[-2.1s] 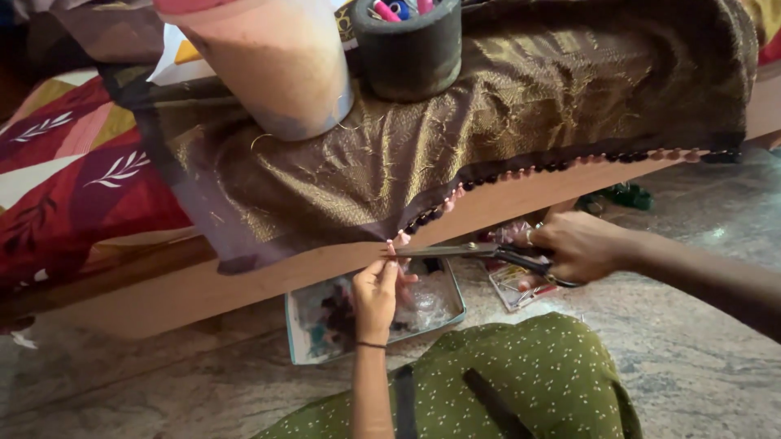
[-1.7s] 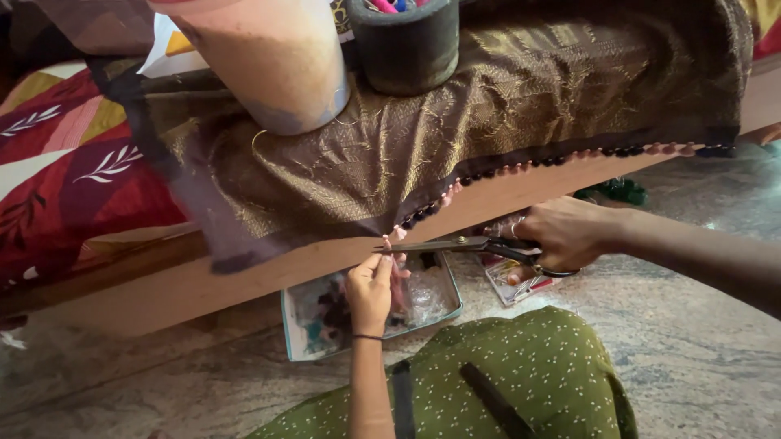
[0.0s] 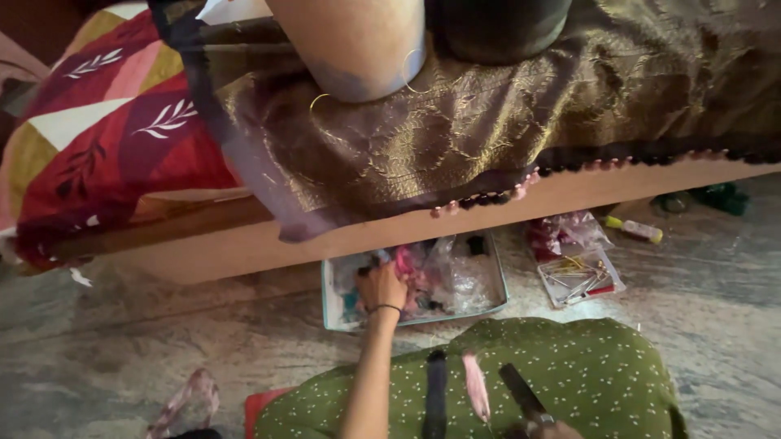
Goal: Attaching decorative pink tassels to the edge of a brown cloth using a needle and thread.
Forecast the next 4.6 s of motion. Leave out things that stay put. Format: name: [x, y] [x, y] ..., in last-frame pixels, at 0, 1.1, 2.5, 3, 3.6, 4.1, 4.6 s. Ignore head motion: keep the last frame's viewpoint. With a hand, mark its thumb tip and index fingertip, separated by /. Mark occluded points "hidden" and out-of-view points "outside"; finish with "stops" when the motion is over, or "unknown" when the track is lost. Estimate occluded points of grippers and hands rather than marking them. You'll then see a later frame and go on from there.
brown and gold cloth: [470, 116] [486, 115] [502, 116] [484, 112] stops
left hand: [412, 273]/[395, 274] [444, 230]/[453, 229] [427, 224]/[436, 230] [430, 229]/[433, 233] [428, 228]/[432, 231] [425, 228]/[426, 231] [427, 227]/[430, 238]
right hand: outside/[523, 421] [501, 212]/[489, 194] [483, 405]/[472, 396] [452, 243]/[448, 237] [449, 239]/[453, 231] [445, 252]/[446, 248] [448, 248]/[448, 244]

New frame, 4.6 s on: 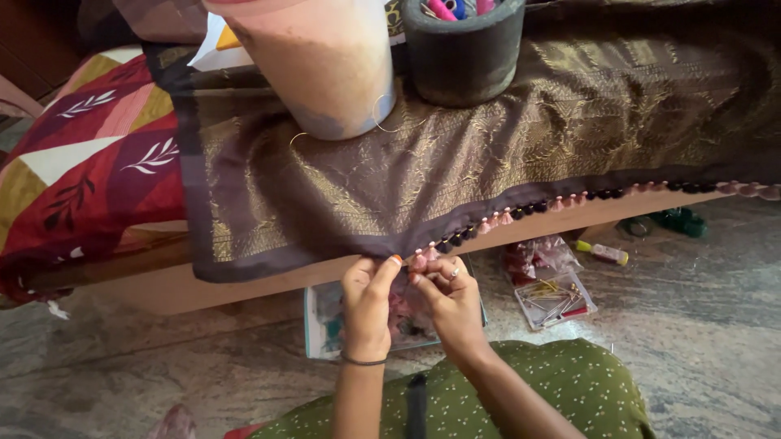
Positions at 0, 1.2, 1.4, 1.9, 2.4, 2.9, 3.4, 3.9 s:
pink silk thread bundle: hidden hidden [414, 294] [427, 293] [401, 275] [402, 206] [404, 291] [395, 268]
brown and gold cloth: [445, 151] [449, 157] [445, 149] [451, 149] [466, 119] [445, 165] [443, 145] [445, 145]
left hand: [394, 260]/[396, 270] [391, 243]/[407, 265] [396, 242]/[409, 268] [411, 252]/[422, 246] [398, 262]/[420, 249] [415, 254]/[424, 236] [403, 256]/[388, 261] [398, 256]/[384, 272]
right hand: [415, 278]/[414, 275] [419, 265]/[411, 268] [422, 260]/[414, 261] [416, 235]/[410, 230] [427, 154]/[417, 157] [444, 92]/[439, 90] [421, 319]/[421, 324] [408, 242]/[406, 249]

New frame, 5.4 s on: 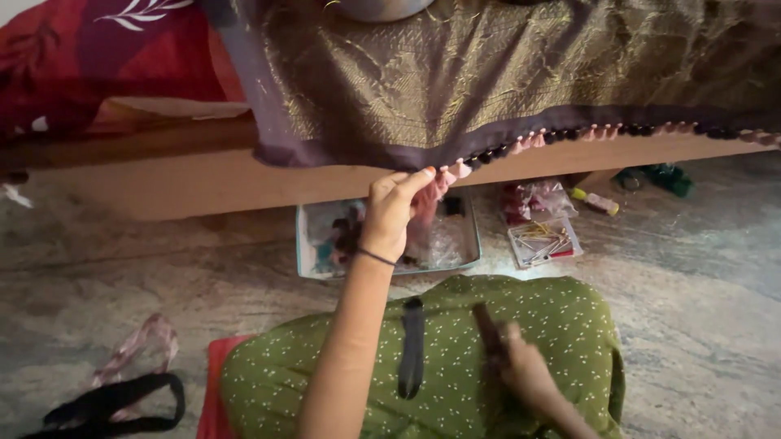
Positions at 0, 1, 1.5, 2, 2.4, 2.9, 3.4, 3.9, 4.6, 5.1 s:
dark brown comb: [491, 335] [481, 171] [472, 213] [467, 206] [475, 229] [482, 331] stops
brown and gold cloth: [482, 67] [481, 62] [482, 66] [495, 72] [488, 75] [481, 66] [484, 73] [485, 68] [495, 41] [483, 65]
left hand: [425, 172]/[435, 180] [421, 164]/[433, 167] [418, 172]/[430, 177] [426, 186]/[436, 195] [434, 188]/[440, 214] [436, 209]/[442, 212] [408, 204]/[415, 213] [434, 197]/[441, 198] [436, 193]/[443, 197] [435, 189]/[444, 187]
right hand: [504, 355]/[510, 318] [495, 186]/[463, 180] [495, 226]/[481, 206] [488, 214]/[468, 203] [498, 239]/[476, 229] [464, 248]/[458, 225] [429, 211]/[415, 221] [493, 161]/[488, 151] [434, 74]/[444, 64] [454, 115]/[447, 120]

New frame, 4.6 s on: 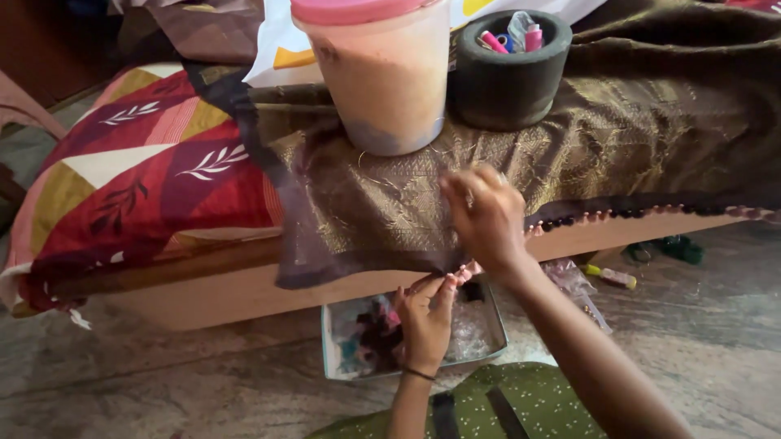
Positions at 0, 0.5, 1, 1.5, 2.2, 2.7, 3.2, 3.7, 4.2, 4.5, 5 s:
pink silk thread bundle: [453, 290] [453, 293] [452, 299] [454, 294] [447, 293] [445, 305] [453, 289] [448, 284] [439, 294] stops
brown and gold cloth: [488, 152] [480, 170] [490, 169] [497, 166] [485, 168] [489, 167] [486, 168] [490, 171] [484, 169] [492, 170] [486, 164]
thin gold thread: hidden hidden hidden hidden hidden hidden hidden hidden [450, 244] [452, 255] [454, 274]
left hand: [453, 281]/[460, 283] [451, 276]/[460, 273] [448, 272]/[451, 275] [451, 272]/[455, 277] [443, 270]/[449, 275] [442, 271]/[453, 281] [450, 279]/[454, 283] [442, 276]/[445, 277] [444, 278]/[444, 278] [439, 281]/[434, 273] [439, 277]/[443, 276]
right hand: [441, 186]/[449, 176] [462, 218]/[457, 221] unknown

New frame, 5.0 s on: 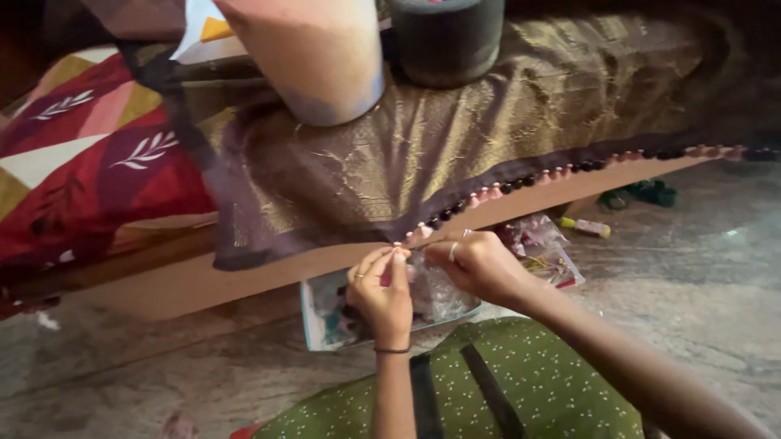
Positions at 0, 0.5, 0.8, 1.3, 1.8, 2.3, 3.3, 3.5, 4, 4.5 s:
pink silk thread bundle: [400, 268] [407, 268] [411, 268] [407, 264] [415, 276] stops
thin gold thread: [414, 249] hidden hidden hidden [414, 256] [411, 255] [426, 274] [412, 252] [409, 251] [405, 252]
right hand: [431, 257]/[427, 250] [393, 239]/[384, 231] [410, 254]/[406, 246] [422, 255]/[417, 246] [424, 241]/[426, 228] [418, 246]/[414, 242] [436, 254]/[436, 249] [425, 255]/[425, 258] [427, 248]/[419, 246] [437, 306]/[426, 284]

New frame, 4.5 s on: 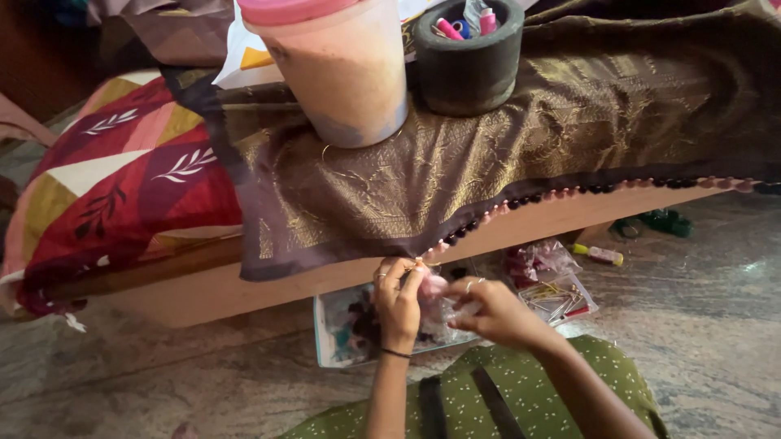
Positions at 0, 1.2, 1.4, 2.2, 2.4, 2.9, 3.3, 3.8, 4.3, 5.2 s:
thin gold thread: [419, 263] [399, 247] [395, 244] hidden hidden hidden hidden hidden [415, 244] [426, 248]
left hand: [419, 267]/[419, 270] [419, 268]/[418, 256] [416, 264]/[416, 260] [422, 266]/[415, 262] [417, 263]/[416, 266] [415, 255]/[416, 258] [418, 256]/[417, 251] [419, 253]/[414, 252] [404, 247]/[402, 250] [409, 251]/[419, 241]
right hand: [450, 318]/[439, 295] [434, 258]/[428, 261] [435, 271]/[433, 271] [429, 271]/[426, 258] [429, 271]/[428, 261] [433, 274]/[433, 273] [433, 259]/[433, 236] [431, 253]/[434, 247] [442, 247]/[445, 244] [447, 254]/[447, 251]

